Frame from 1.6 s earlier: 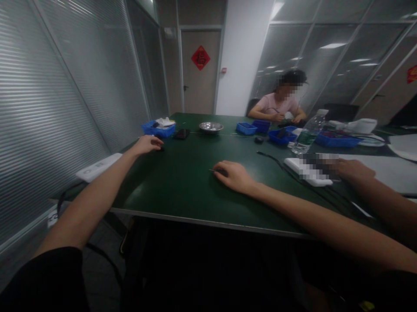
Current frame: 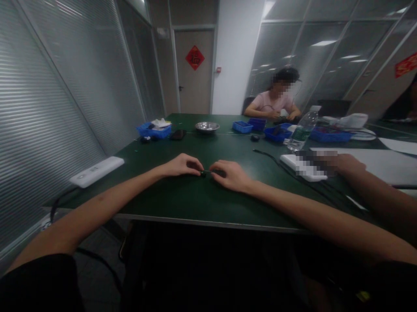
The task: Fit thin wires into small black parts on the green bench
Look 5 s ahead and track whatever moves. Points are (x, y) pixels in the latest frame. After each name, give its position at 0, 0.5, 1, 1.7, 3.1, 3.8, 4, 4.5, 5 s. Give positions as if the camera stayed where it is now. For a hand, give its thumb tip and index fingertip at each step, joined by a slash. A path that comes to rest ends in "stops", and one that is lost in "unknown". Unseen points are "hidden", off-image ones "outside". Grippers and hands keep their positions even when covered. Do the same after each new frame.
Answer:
small black part: (203, 174) (203, 172) (203, 173) (205, 174) (205, 173) (204, 172) (205, 173) (204, 172) (167, 150)
left hand: (199, 175)/(203, 171) (200, 174)/(202, 170) (201, 174)/(203, 172) (204, 177)/(208, 171) (201, 175)/(207, 170) (201, 175)/(207, 170) (202, 176)/(208, 170) (202, 175)/(207, 170) (167, 151)/(169, 148)

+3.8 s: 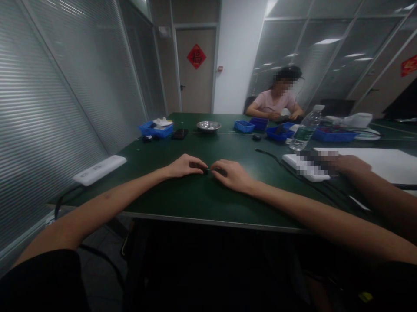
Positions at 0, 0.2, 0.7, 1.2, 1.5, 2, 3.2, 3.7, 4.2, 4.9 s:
small black part: (205, 172) (207, 172) (206, 171) (169, 149) (156, 147) hidden hidden hidden hidden hidden
left hand: (203, 174)/(208, 169) (204, 175)/(210, 170) (203, 174)/(208, 170) (168, 150)/(170, 148) (156, 148)/(157, 145) (157, 148)/(158, 146) (202, 171)/(205, 168) (205, 175)/(209, 171) (201, 169)/(205, 167) (159, 146)/(158, 146)

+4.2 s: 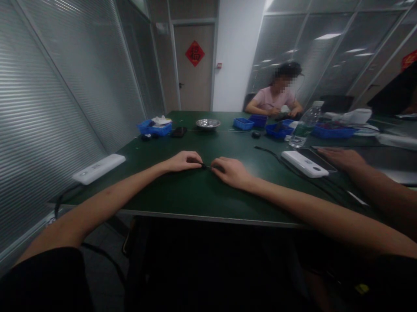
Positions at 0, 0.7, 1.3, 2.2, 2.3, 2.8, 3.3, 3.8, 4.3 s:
small black part: hidden hidden (174, 150) (204, 165) (205, 165) (207, 169) (205, 167) (167, 147) (165, 147)
left hand: (200, 167)/(204, 165) (158, 144)/(157, 145) (174, 149)/(173, 148) (201, 166)/(207, 165) (201, 167)/(207, 165) (204, 170)/(211, 168) (202, 169)/(207, 168) (166, 147)/(169, 145) (164, 146)/(167, 145)

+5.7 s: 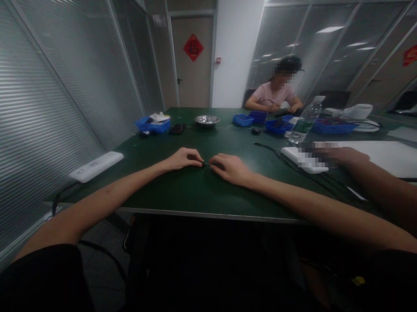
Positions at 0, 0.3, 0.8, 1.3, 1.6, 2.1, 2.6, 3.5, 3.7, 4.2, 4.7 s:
small black part: (203, 165) (205, 166) (206, 166) (188, 150) (162, 143) hidden hidden hidden hidden hidden hidden
small black part: hidden hidden hidden hidden hidden hidden (201, 160) (207, 166) (207, 166) (188, 148) hidden
left hand: (201, 166)/(203, 163) (203, 168)/(206, 165) (204, 170)/(210, 163) (185, 151)/(188, 148) (164, 144)/(165, 143) (164, 144)/(165, 143) (199, 160)/(202, 158) (204, 168)/(209, 164) (204, 168)/(208, 164) (187, 151)/(189, 147) (161, 144)/(161, 143)

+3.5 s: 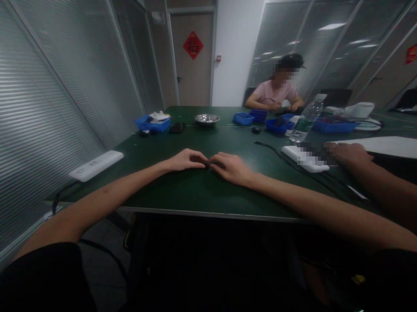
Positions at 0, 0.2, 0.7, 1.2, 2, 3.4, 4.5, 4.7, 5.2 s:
small black part: (207, 166) (207, 165) (188, 147) hidden hidden hidden hidden hidden hidden
small black part: hidden hidden hidden hidden (204, 163) (206, 166) (207, 167) (204, 164) (163, 143)
left hand: (204, 167)/(209, 163) (204, 167)/(208, 163) (187, 150)/(189, 146) (161, 143)/(161, 142) (202, 165)/(206, 162) (204, 168)/(209, 166) (205, 171)/(211, 164) (202, 167)/(207, 163) (164, 145)/(165, 142)

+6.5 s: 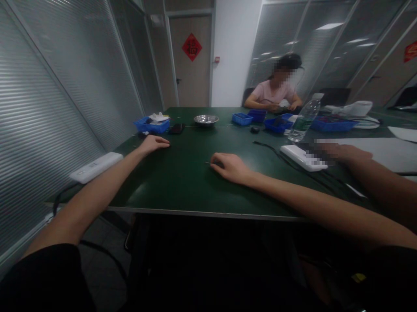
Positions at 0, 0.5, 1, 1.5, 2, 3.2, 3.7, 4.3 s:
left hand: (170, 147)/(170, 143) (199, 165)/(204, 161) (202, 167)/(207, 165) (203, 168)/(208, 164) (202, 168)/(207, 166) (158, 143)/(157, 142) (195, 161)/(200, 156) (199, 165)/(205, 162)

